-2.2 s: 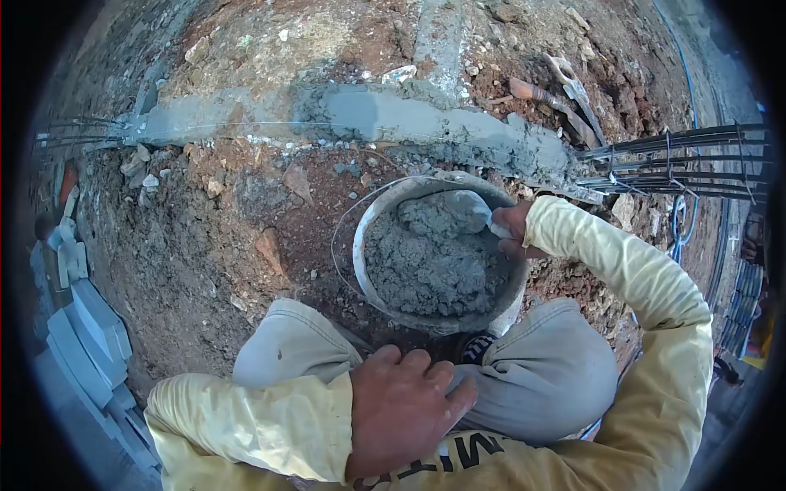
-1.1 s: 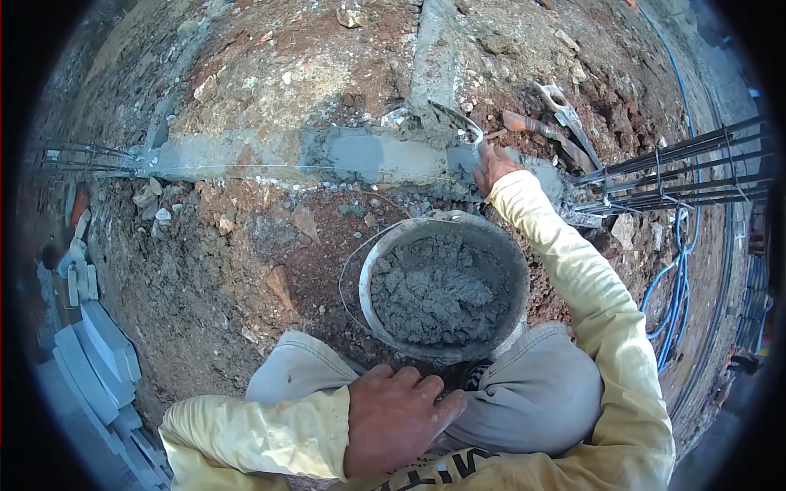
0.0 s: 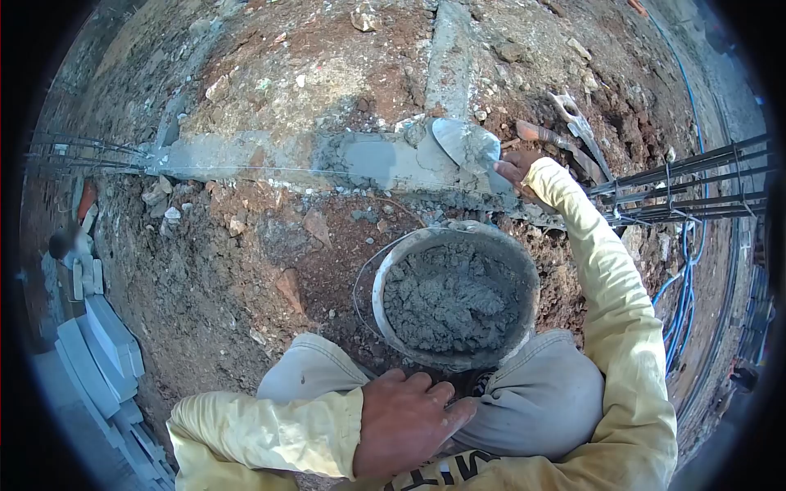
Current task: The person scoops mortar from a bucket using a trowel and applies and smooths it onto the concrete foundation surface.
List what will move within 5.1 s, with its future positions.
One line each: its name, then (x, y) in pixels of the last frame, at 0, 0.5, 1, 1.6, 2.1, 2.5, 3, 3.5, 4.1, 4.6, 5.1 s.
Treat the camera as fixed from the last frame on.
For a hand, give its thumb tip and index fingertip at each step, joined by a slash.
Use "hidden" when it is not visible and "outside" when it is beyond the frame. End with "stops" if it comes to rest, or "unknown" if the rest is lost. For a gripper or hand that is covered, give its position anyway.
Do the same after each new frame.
metal trowel with wooden handle: (479, 152) (474, 122) (461, 112) (466, 131) (488, 178) (558, 230) (502, 312) (507, 287) (548, 287) (485, 286) (586, 270)
left hand: (443, 440)/(468, 400) (445, 439)/(469, 399) (450, 433)/(474, 393) (452, 430)/(475, 388) (458, 350)/(469, 306) (410, 217)/(387, 213) (418, 234)/(397, 238) (418, 234)/(391, 239) (419, 236)/(395, 240) (418, 237)/(392, 240) (406, 233)/(382, 240)
right hand: (495, 169)/(504, 164) (508, 166)/(501, 144) (502, 145)/(489, 123) (477, 148)/(476, 155) (504, 193)/(506, 201) (591, 282)/(589, 260) (522, 343)/(525, 331) (535, 332)/(532, 306) (566, 313)/(572, 305) (512, 315)/(511, 309) (594, 296)/(579, 304)

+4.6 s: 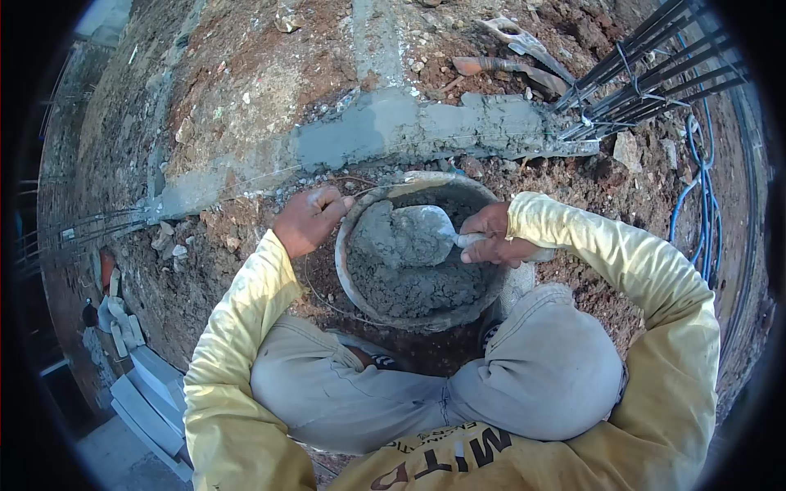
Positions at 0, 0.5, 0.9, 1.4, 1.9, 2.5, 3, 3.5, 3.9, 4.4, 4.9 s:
metal trowel with wooden handle: (431, 236) (546, 190) (545, 143) (552, 142) (494, 164) (500, 156) (540, 90) (477, 88) (470, 206) (441, 235) (441, 228)
right hand: (466, 261)/(473, 254) (561, 220)/(551, 233) (566, 159)/(545, 170) (552, 155)/(540, 167) (509, 177)/(503, 176) (518, 171)/(509, 183) (549, 132)/(552, 119) (502, 151)/(506, 127) (501, 260)/(504, 238) (457, 255)/(472, 262) (477, 249)/(477, 250)

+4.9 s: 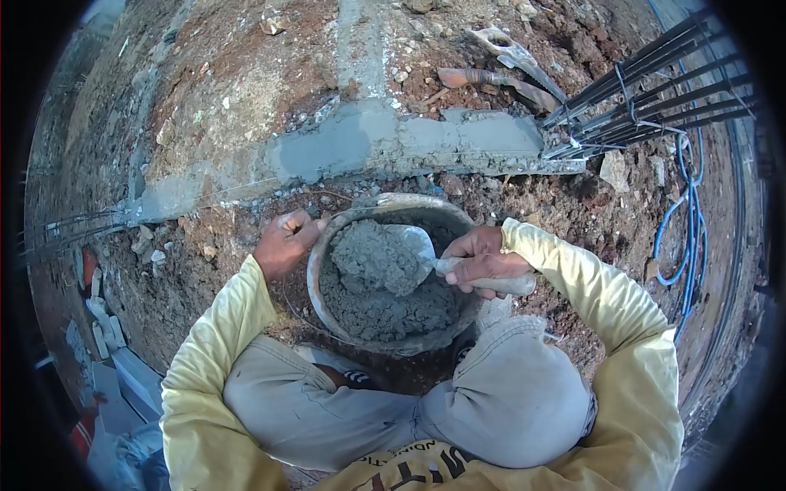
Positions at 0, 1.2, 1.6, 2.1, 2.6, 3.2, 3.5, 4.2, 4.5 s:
metal trowel with wooden handle: (414, 257) (444, 115) (492, 153) (498, 154) (474, 156) (548, 188) (486, 247) (441, 258) (436, 264)
right hand: (450, 281)/(450, 280) (450, 138)/(448, 147) (493, 174)/(490, 182) (505, 178)/(497, 187) (475, 184)/(473, 185) (543, 229)/(536, 225) (532, 299)/(531, 270) (449, 294)/(474, 295) (456, 298)/(474, 293)

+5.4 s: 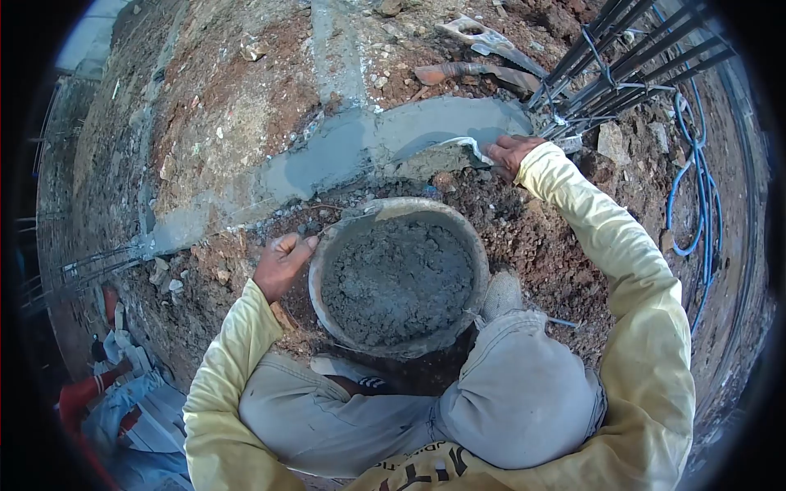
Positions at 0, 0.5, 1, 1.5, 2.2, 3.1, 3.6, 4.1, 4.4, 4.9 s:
metal trowel with wooden handle: (452, 151) (438, 179) (495, 151) (559, 141) (474, 186) (401, 262) (521, 158) (531, 185) (538, 155) (573, 167)
right hand: (501, 172)/(487, 150) (487, 200)/(479, 179) (540, 177)/(532, 158) (594, 186)/(594, 161) (526, 233)/(521, 207) (435, 299)/(451, 289) (567, 185)/(555, 159) (551, 218)/(555, 198) (562, 182)/(565, 168) (592, 197)/(594, 183)

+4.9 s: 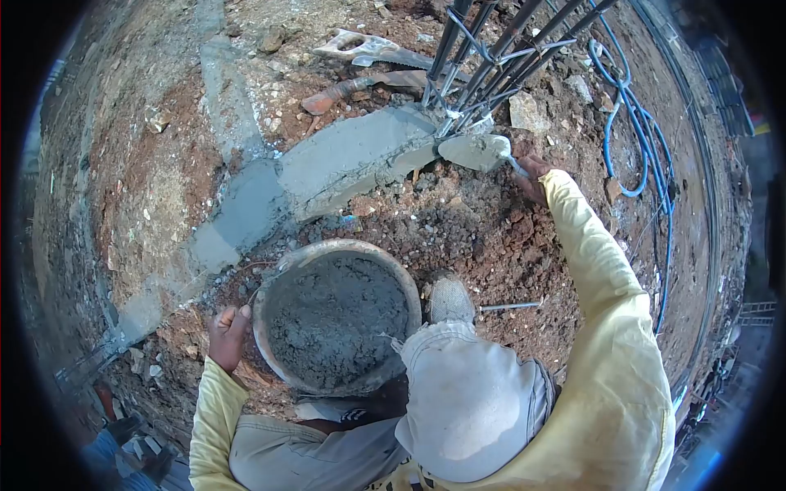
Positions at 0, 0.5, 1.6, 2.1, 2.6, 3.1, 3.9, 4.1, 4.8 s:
metal trowel with wooden handle: (488, 152) (418, 178) (378, 187) (444, 177) (394, 174) (350, 195) (472, 145) (462, 170) (291, 227)
left hand: (245, 309)/(241, 331) (245, 309)/(238, 330) (245, 310)/(244, 328) (247, 309)/(246, 328) (248, 308)/(244, 330) (247, 307)/(245, 329) (247, 308)/(248, 328) (249, 308)/(248, 327) (252, 293)/(249, 292)
right hand: (514, 177)/(514, 161) (425, 201)/(423, 216) (388, 215)/(399, 213) (485, 191)/(480, 173) (439, 177)/(432, 165) (394, 201)/(390, 189) (512, 170)/(507, 150) (486, 207)/(492, 201) (333, 222)/(346, 228)

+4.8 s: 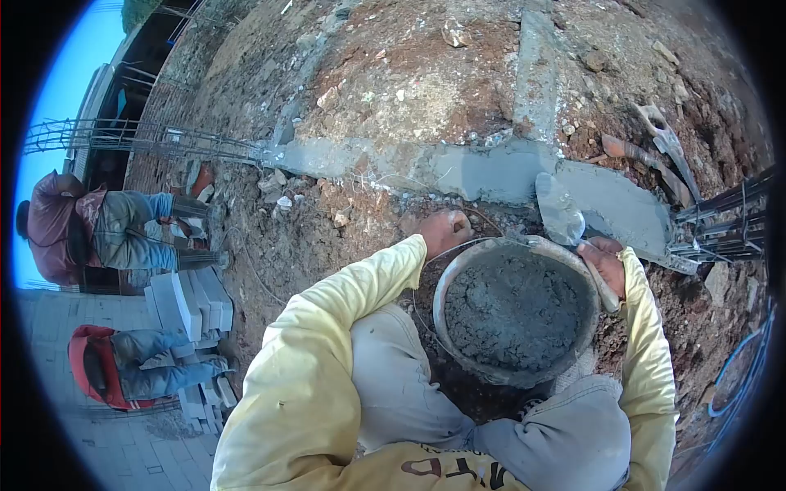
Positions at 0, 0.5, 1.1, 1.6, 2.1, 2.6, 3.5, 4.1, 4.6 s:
metal trowel with wooden handle: (566, 223) (601, 238) (506, 340) (482, 342) (482, 342) hidden hidden hidden hidden
left hand: (470, 233)/(464, 230) (448, 210)/(445, 209) (404, 150)/(403, 154) (412, 141)/(411, 142) (393, 141)/(391, 146) (393, 150)/(391, 151) stops
right hand: (585, 245)/(582, 257) (623, 269)/(621, 273) (534, 311)/(542, 298) (464, 172)/(466, 125) (274, 175)/(283, 139) (241, 338)/(260, 314) (250, 326)/(268, 310) (254, 323)/(268, 307) (257, 322)/(265, 307)

